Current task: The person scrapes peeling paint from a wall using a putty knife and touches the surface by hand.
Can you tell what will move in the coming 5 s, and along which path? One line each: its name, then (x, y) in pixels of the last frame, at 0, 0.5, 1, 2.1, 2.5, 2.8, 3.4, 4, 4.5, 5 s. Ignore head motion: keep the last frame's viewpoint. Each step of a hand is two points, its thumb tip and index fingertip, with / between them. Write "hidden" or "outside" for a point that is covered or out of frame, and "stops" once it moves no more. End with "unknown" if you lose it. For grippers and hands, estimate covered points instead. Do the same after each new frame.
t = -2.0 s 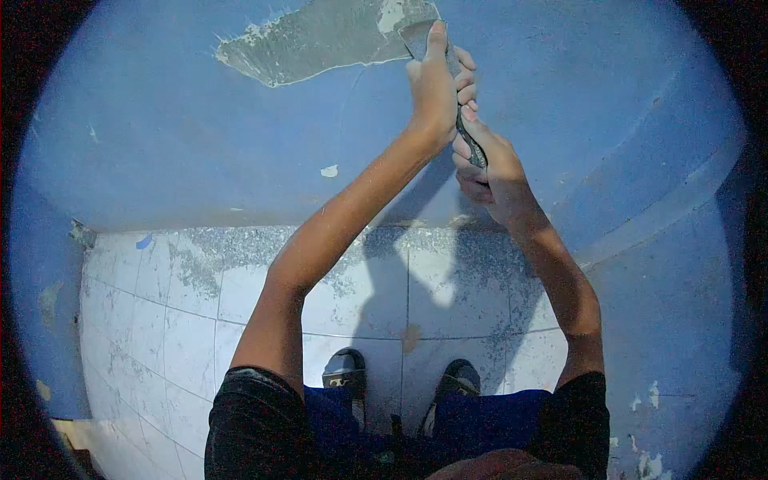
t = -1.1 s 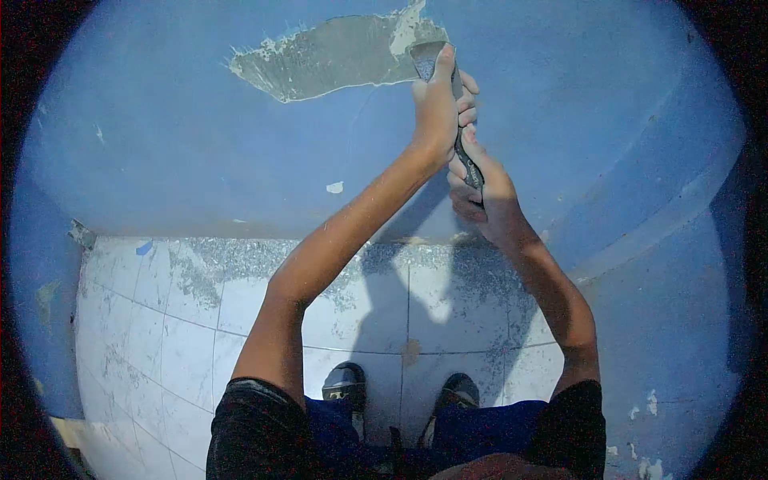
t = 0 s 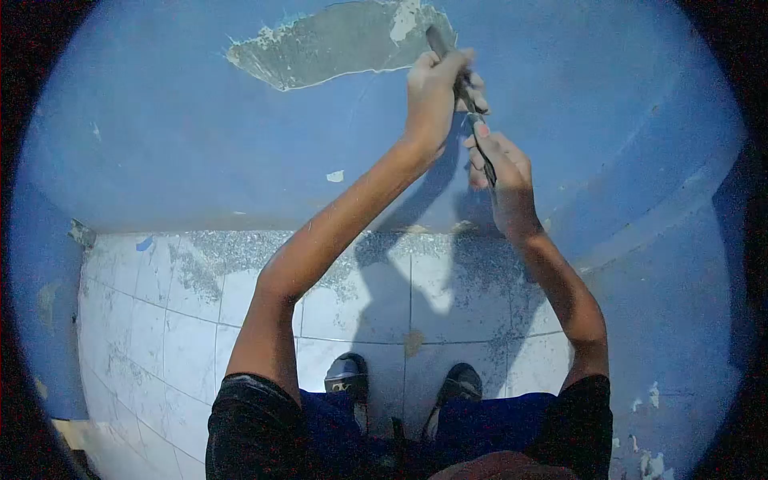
metal putty knife with dark handle: (464, 98) (465, 105) (446, 69) (472, 96) (470, 105) (477, 108) (467, 105) (469, 92) stops
left hand: (461, 51)/(472, 63) (440, 36)/(485, 57) outside/(464, 15) (441, 17)/(484, 51) (442, 34)/(485, 68) (448, 37)/(488, 75) (440, 32)/(480, 76) (434, 16)/(476, 60) (452, 26)/(484, 72) (441, 19)/(480, 57)
right hand: (485, 129)/(471, 151) (474, 133)/(467, 158) (455, 90)/(445, 123) (484, 113)/(481, 153) (485, 126)/(477, 160) (489, 130)/(484, 163) (480, 125)/(473, 160) (484, 116)/(477, 153) (483, 121)/(476, 160) (482, 120)/(474, 159)

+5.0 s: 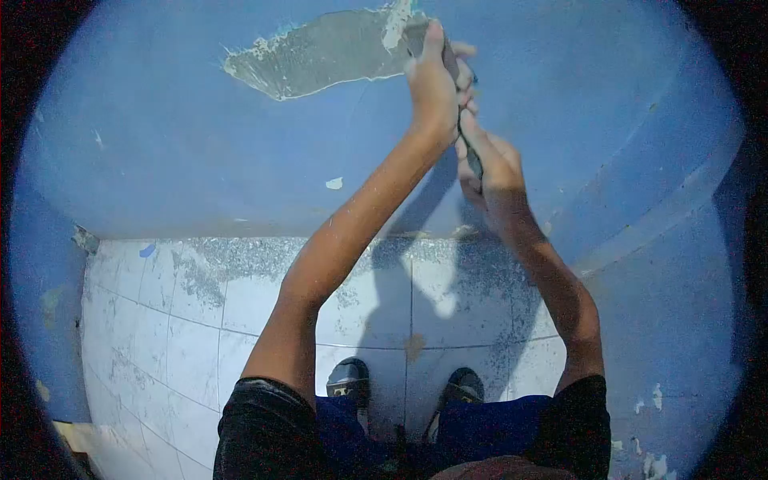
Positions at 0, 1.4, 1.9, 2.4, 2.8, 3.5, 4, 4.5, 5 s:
metal putty knife with dark handle: (457, 101) (452, 88) (450, 102) (452, 115) (440, 132) (442, 137) (445, 114) (442, 130) (445, 137)
left hand: (430, 25)/(471, 61) (427, 15)/(459, 49) (432, 28)/(461, 66) (434, 29)/(459, 68) (439, 63)/(459, 102) (439, 72)/(461, 102) (441, 48)/(462, 84) (441, 61)/(457, 99) (445, 72)/(460, 109)
right hand: (473, 123)/(466, 162) (465, 107)/(461, 148) (462, 120)/(457, 155) (461, 127)/(461, 165) (445, 150)/(440, 182) (454, 155)/(443, 190) (454, 133)/(443, 172) (450, 146)/(442, 181) (455, 155)/(446, 191)

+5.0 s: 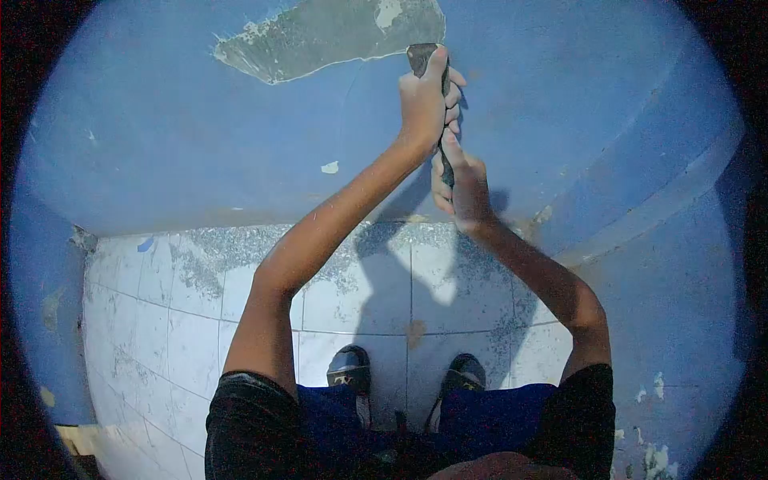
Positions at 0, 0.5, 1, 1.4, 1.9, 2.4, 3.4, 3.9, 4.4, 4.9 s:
metal putty knife with dark handle: (442, 115) (446, 116) (447, 112) (446, 109) (451, 104) (453, 77) (451, 75) (447, 77) (433, 51) (435, 106)
left hand: (440, 49)/(457, 87) (436, 49)/(458, 83) (441, 47)/(459, 80) (438, 39)/(457, 76) (441, 33)/(460, 67) (438, 10)/(454, 44) (437, 4)/(453, 41) (440, 13)/(449, 34) outside/(433, 8) (437, 37)/(448, 65)
right hand: (452, 134)/(444, 172) (456, 131)/(455, 170) (457, 132)/(451, 168) (457, 125)/(452, 165) (466, 115)/(463, 156) (463, 99)/(462, 144) (462, 89)/(464, 138) (458, 98)/(459, 144) (449, 70)/(448, 119) (443, 114)/(444, 157)

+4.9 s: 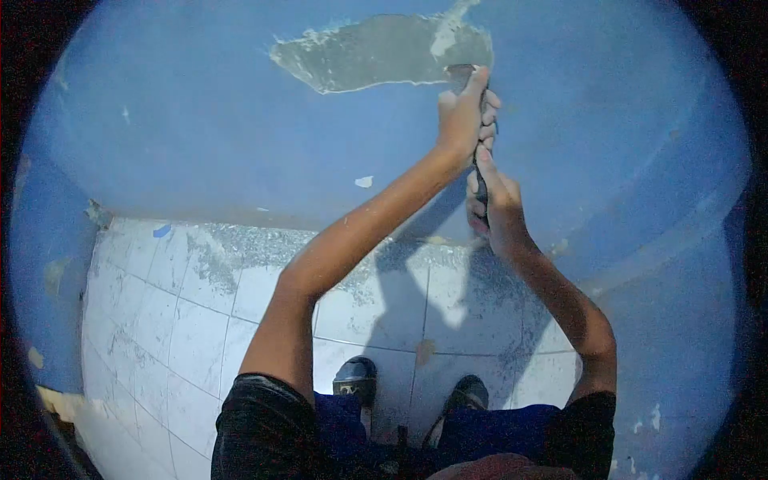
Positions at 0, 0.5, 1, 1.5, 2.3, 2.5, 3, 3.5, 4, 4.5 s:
metal putty knife with dark handle: (479, 137) (487, 129) (501, 123) (492, 136) (501, 104) (485, 138) (492, 125) (497, 134) (499, 132) (508, 131)
left hand: (487, 73)/(492, 100) (483, 68)/(506, 98) (489, 52)/(512, 79) (487, 73)/(505, 106) (487, 40)/(510, 78) (492, 77)/(498, 112) (488, 61)/(507, 105) (501, 74)/(511, 104) (500, 69)/(510, 100) (510, 60)/(521, 89)
right hand: (485, 145)/(481, 184) (500, 154)/(490, 185) (516, 139)/(504, 173) (504, 151)/(495, 184) (509, 131)/(498, 165) (491, 161)/(481, 182) (503, 158)/(494, 182) (509, 151)/(496, 186) (513, 149)/(500, 187) (525, 138)/(514, 176)

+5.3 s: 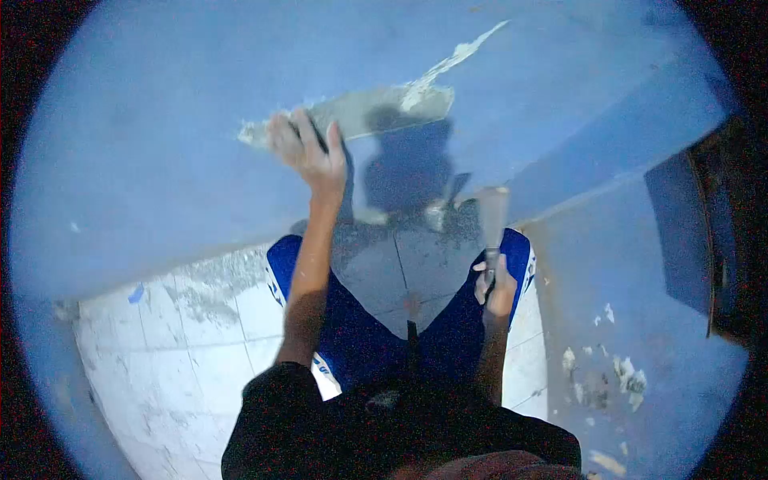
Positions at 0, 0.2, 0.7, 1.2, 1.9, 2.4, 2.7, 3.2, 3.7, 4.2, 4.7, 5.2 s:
metal putty knife with dark handle: (492, 238) (531, 224) (498, 237) (459, 180) (456, 169) (472, 164) (442, 174) (433, 171) (435, 169) (438, 169) (434, 170) (432, 173)
left hand: (333, 124)/(299, 106) (324, 138)/(293, 123) (321, 150)/(292, 134) (330, 158)/(299, 143) (348, 182)/(328, 169) (422, 195)/(421, 177) (455, 131)/(464, 135) (436, 126)/(448, 132) (445, 137)/(451, 137) (412, 118)/(459, 133) (423, 135)/(433, 153) (428, 130)/(454, 152)
right hand: (508, 255)/(482, 267) (539, 250)/(513, 252) (500, 233)/(496, 226) (446, 196)/(440, 206) (440, 179)/(425, 195) (470, 178)/(459, 182) (451, 192)/(436, 203) (429, 205)/(444, 185) (431, 202)/(443, 184) (434, 203)/(444, 186) (427, 202)/(437, 190) (432, 199)/(441, 188)

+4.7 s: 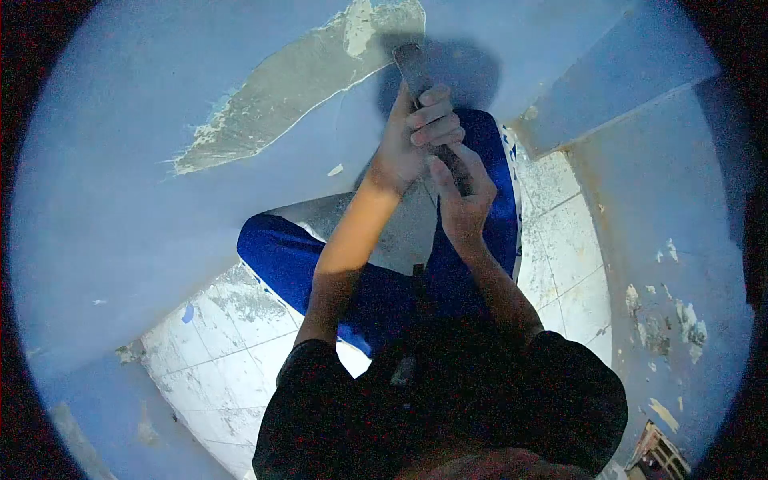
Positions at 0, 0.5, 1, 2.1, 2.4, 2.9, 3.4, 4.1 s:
metal putty knife with dark handle: (432, 118) (431, 122) (437, 113) (442, 108) (445, 107) (435, 97) (463, 62) (496, 75)
left hand: (401, 75)/(421, 98) (404, 68)/(450, 89) (434, 89)/(432, 104) (444, 96)/(424, 111) (456, 98)/(436, 118) (452, 96)/(428, 112) (444, 89)/(439, 99) (405, 80)/(393, 61)
right hand: (436, 161)/(446, 141) (442, 154)/(451, 136) (439, 150)/(450, 122) (450, 145)/(463, 118) (452, 149)/(462, 123) (446, 140)/(457, 115) (468, 108)/(489, 77) (497, 105)/(489, 111)

